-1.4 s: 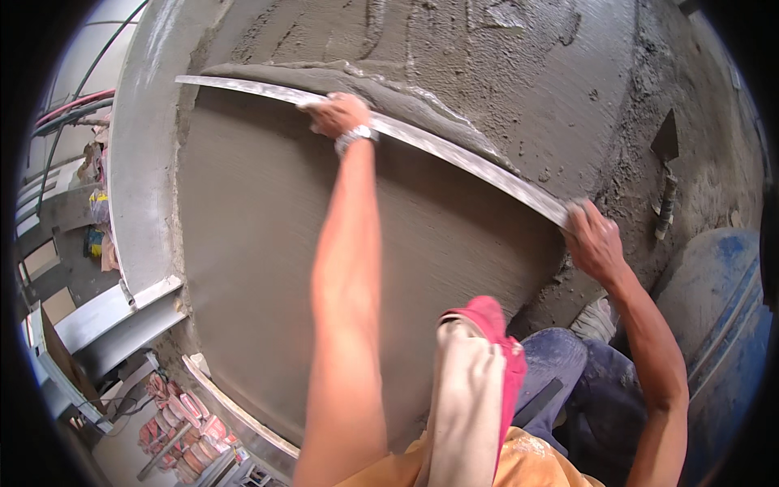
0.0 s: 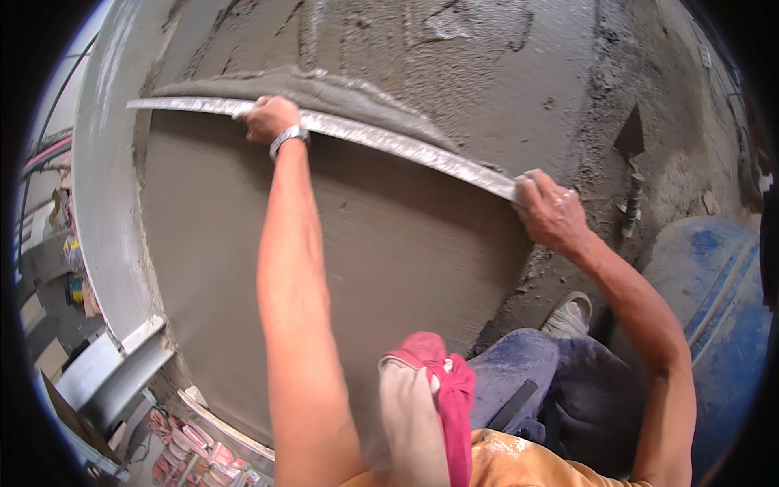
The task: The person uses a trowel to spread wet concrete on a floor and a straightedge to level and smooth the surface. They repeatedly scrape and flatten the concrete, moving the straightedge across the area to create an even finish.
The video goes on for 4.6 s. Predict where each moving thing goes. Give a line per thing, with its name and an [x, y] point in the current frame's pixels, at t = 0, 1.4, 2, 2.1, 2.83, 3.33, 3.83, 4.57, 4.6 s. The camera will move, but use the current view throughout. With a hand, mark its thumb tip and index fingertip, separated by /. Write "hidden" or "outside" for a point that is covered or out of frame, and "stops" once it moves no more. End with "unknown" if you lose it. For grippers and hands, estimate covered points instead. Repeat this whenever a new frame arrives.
long aluminum straightedge: [331, 125] [321, 118] [345, 118] [354, 115] [330, 79] [323, 73] [297, 101] [299, 252] [300, 250]
left hand: [262, 99]/[238, 121] [270, 103]/[246, 124] [289, 95]/[259, 117] [301, 96]/[270, 118] [277, 71]/[252, 92] [274, 60]/[246, 80] [234, 91]/[220, 108] [267, 217]/[234, 228] [268, 218]/[235, 229]
right hand: [521, 205]/[524, 188] [538, 203]/[544, 193] [560, 202]/[565, 190] [569, 208]/[574, 194] [552, 168]/[558, 152] [542, 157]/[548, 138] [554, 179]/[559, 162] [506, 323]/[499, 302] [506, 324]/[500, 302]

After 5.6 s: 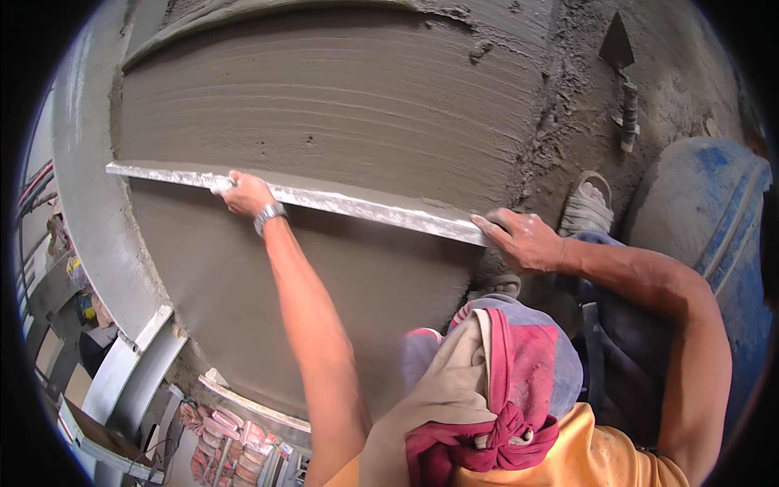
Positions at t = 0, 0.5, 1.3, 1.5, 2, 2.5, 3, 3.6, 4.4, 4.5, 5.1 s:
long aluminum straightedge: [292, 196] [294, 178] [317, 163] [290, 146] [308, 131] [311, 122] [316, 109] [315, 77] [274, 59] [238, 69] [238, 69]
pointed trowel with gray handle: [627, 80] [627, 80] [627, 80] [627, 80] [627, 80] [627, 80] [627, 80] [627, 80] [627, 80] [627, 80] [650, 140]
left hand: [233, 172]/[226, 189] [228, 160]/[217, 177] [253, 140]/[228, 159] [228, 135]/[206, 158] [240, 122]/[214, 146] [241, 105]/[215, 128] [248, 91]/[221, 114] [242, 56]/[216, 80] [321, 144]/[294, 123] [362, 245]/[338, 212] outside/[417, 442]
right hand: [508, 249]/[479, 218] [506, 233]/[479, 203] [538, 228]/[516, 198] [514, 206]/[486, 174] [528, 195]/[504, 164] [536, 178]/[511, 147] [544, 164]/[523, 136] [541, 120]/[523, 92] [522, 83]/[524, 45] [574, 70]/[599, 43] [639, 159]/[647, 158]

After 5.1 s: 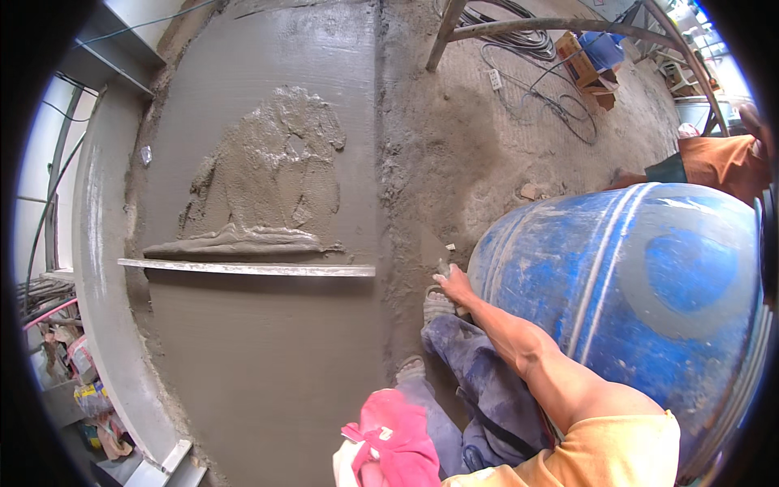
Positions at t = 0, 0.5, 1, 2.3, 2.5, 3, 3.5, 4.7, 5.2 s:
pointed trowel with gray handle: [441, 264] [452, 272] [457, 265] [516, 102] [454, 55] [393, 64] [345, 101] [417, 7] outside
left hand: [375, 435]/[370, 421] [350, 445]/[346, 429] [338, 364]/[337, 350] [355, 9]/[340, 23] unknown
right hand: [438, 275]/[452, 268] [445, 286]/[457, 280] [449, 266]/[459, 269] [514, 96]/[519, 93] [465, 42]/[464, 43] [412, 47]/[408, 48] [363, 90]/[362, 99] [411, 8]/[415, 8] outside

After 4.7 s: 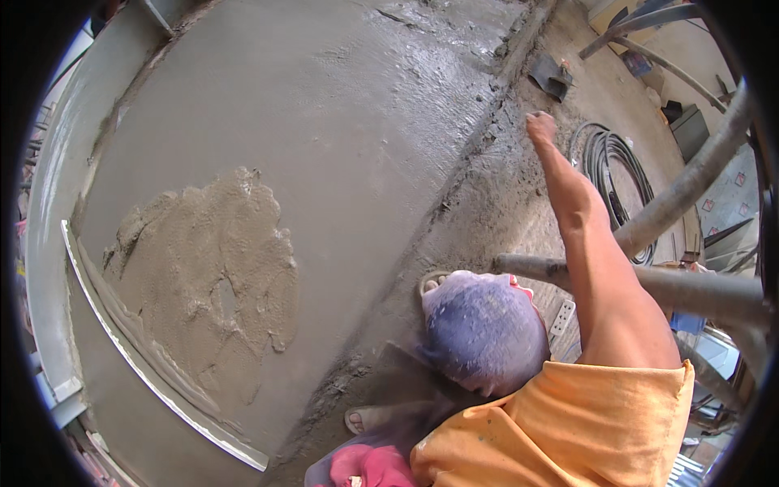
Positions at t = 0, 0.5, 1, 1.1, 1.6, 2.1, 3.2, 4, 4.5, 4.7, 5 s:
pointed trowel with gray handle: [534, 116] [560, 89] [563, 89] [564, 95] [550, 118] hidden outside stops
trowel with orange handle: [562, 73] [562, 73] [562, 73] [562, 73] [562, 73] [560, 58] [256, 465] [289, 430] [318, 442] [323, 446] [326, 446]
left hand: [331, 413]/[331, 412] [344, 402]/[341, 405] [344, 396]/[340, 399] [342, 395]/[338, 398] [336, 405]/[330, 407] [270, 459]/[253, 455] outside outside outside outside outside
right hand: [526, 112]/[530, 115] [556, 97]/[559, 98] [564, 92]/[567, 93] [565, 97]/[569, 99] [555, 125]/[555, 109] [564, 53]/[560, 53] [296, 472]/[283, 462] [291, 448]/[278, 433] [288, 461]/[267, 451] [292, 468]/[267, 452] [297, 468]/[273, 452]

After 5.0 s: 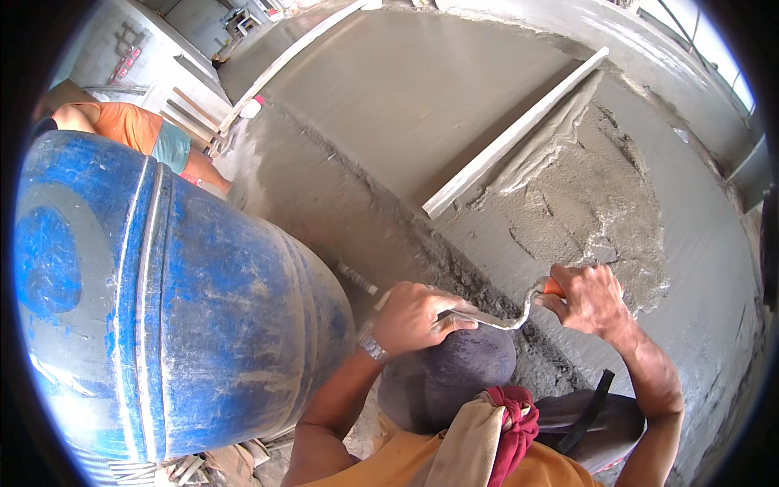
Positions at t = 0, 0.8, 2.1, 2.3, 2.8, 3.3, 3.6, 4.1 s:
trowel with orange handle: [516, 323] [514, 326] [692, 385] hidden outside outside outside [592, 478]
left hand: [474, 327]/[471, 310] [472, 329]/[464, 311] [517, 277]/[510, 282] [543, 288]/[532, 287] [557, 289]/[543, 288] [550, 286]/[539, 287] [545, 309]/[538, 309] [451, 251]/[451, 249]
right hand: [543, 302]/[562, 286] [543, 300]/[564, 288] [667, 384]/[664, 389] [678, 459]/[670, 465] outside outside outside outside/[575, 484]

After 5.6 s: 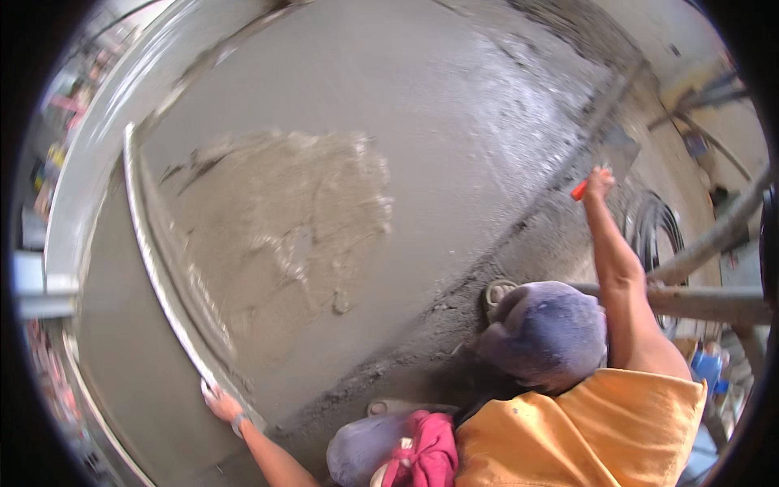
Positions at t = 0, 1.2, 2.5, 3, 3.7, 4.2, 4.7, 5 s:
long aluminum straightedge: [151, 270] [167, 307] [159, 298] [163, 302] [162, 303] [169, 303] [180, 319] [182, 319]
trowel with orange handle: [596, 175] [174, 257] [249, 202] [215, 310] [227, 310] [260, 297] [231, 307] [196, 271]
left hand: [210, 385]/[202, 381] [214, 372]/[202, 367] [212, 373]/[199, 369] [211, 373]/[200, 368] [207, 377]/[197, 370] [206, 374]/[201, 367] [196, 378]/[204, 370] [196, 378]/[205, 369]
right hand: [593, 170]/[596, 174] [183, 264]/[191, 270] [271, 227]/[276, 235] [239, 314]/[250, 318] [259, 323]/[266, 324] [296, 309]/[301, 313] [276, 337]/[278, 318] [229, 276]/[224, 261]

